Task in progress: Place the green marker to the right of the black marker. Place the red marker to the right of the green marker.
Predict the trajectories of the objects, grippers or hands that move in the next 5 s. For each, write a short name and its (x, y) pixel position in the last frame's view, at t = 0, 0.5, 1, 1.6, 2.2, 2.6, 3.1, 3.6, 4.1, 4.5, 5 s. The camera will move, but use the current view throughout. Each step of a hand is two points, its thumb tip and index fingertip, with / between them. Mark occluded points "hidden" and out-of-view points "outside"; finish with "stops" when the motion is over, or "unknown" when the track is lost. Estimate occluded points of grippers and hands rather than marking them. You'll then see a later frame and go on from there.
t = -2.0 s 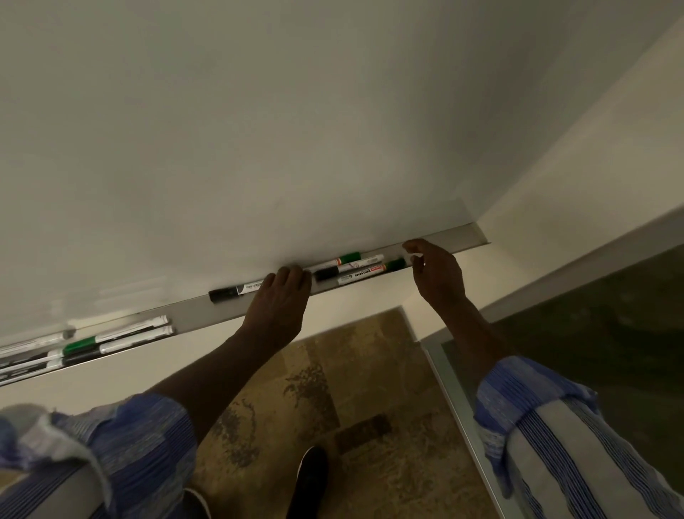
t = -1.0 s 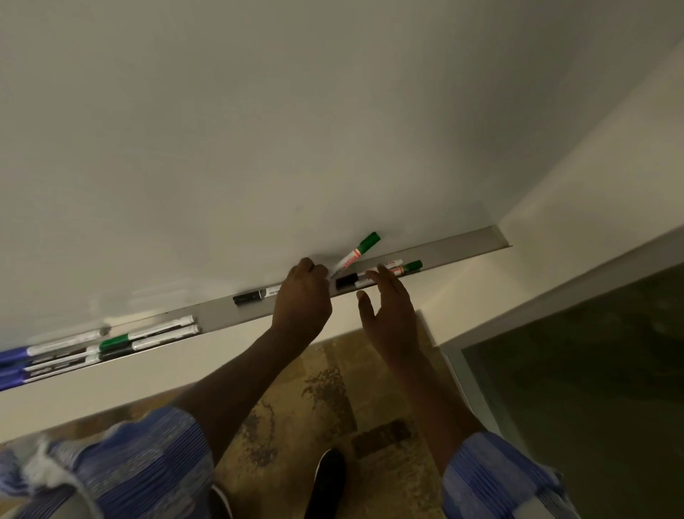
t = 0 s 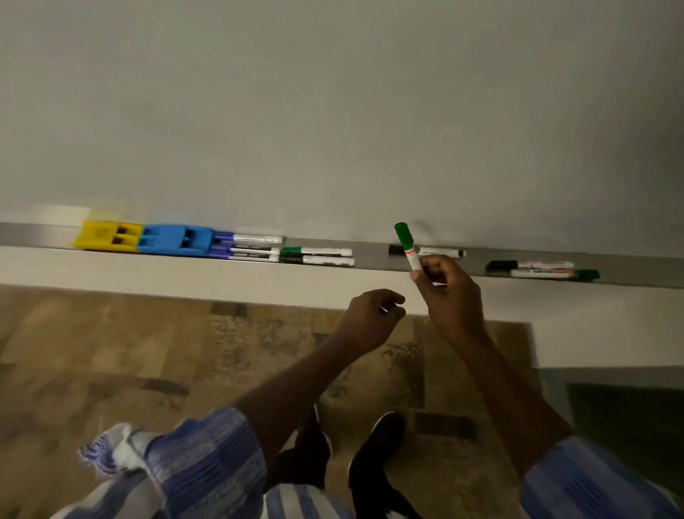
green-capped marker with orange band: (413, 257) (342, 248) (332, 246) (327, 253) (315, 255) (316, 260) (315, 260) (309, 259) stops
black-capped white marker: (316, 260) (316, 260) (316, 260) (326, 261) (348, 258) (403, 263) (383, 264) (391, 265) stops
black-capped marker with black end: (429, 251) (429, 251) (429, 251) (429, 251) (429, 251) (429, 251) (429, 251) (424, 248) (389, 248) stops
left hand: (400, 306)/(403, 297) (298, 265)/(301, 256) (305, 262)/(302, 256) (296, 265)/(299, 254) (320, 256)/(321, 250) (342, 283)/(337, 247) (345, 286)/(335, 247) (376, 284)/(365, 249) (378, 275)/(360, 248) (378, 277)/(362, 252) (395, 289)/(380, 263)
right hand: (414, 272)/(420, 264) (353, 256)/(355, 244) (344, 255)/(346, 242) (350, 255)/(342, 241) (355, 259)/(353, 247) (420, 269)/(416, 256) (397, 268)/(389, 254) (446, 259)/(451, 247) (412, 261)/(420, 250) (436, 264)/(444, 250) (537, 274)/(525, 261)

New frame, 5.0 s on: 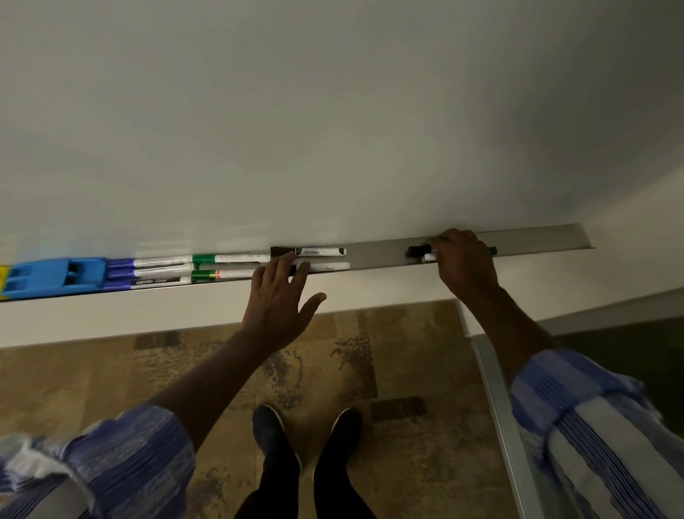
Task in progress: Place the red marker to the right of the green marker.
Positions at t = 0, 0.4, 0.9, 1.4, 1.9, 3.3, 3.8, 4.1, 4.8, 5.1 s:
black-capped marker with red print: (434, 249) (421, 251) (383, 233) (340, 263) (316, 266) (309, 257) stops
green-capped marker with orange band: (489, 251) (489, 251) (489, 251) (489, 251) (489, 251) (429, 258) (313, 240) (253, 272) (230, 264) (233, 263)
left hand: (320, 292)/(302, 267) (323, 296)/(304, 271) (325, 284)/(309, 260) (314, 256)/(334, 224) (285, 277)/(278, 270) (299, 301)/(284, 274) (284, 267)/(273, 239) (224, 282)/(224, 271) (203, 270)/(201, 258) (202, 265)/(199, 264)
right hand: (447, 256)/(436, 245) (433, 255)/(419, 243) (383, 233)/(381, 226) (344, 249)/(329, 250) (348, 265)/(344, 251) (422, 261)/(420, 251) (332, 237)/(340, 229) (290, 258)/(288, 253) (265, 265)/(264, 253) (274, 273)/(274, 255)

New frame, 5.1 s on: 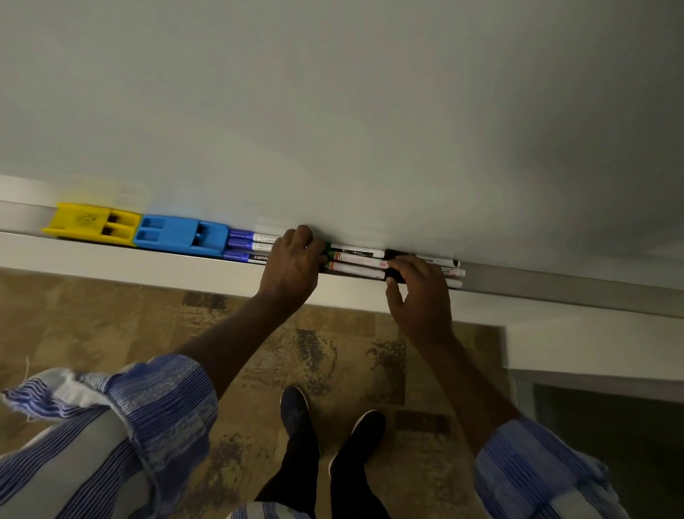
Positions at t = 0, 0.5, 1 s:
left hand: (321, 253)/(317, 251) (360, 312)/(341, 260) (363, 311)/(343, 258)
right hand: (394, 278)/(394, 260) (372, 294)/(406, 261) (372, 294)/(405, 261)

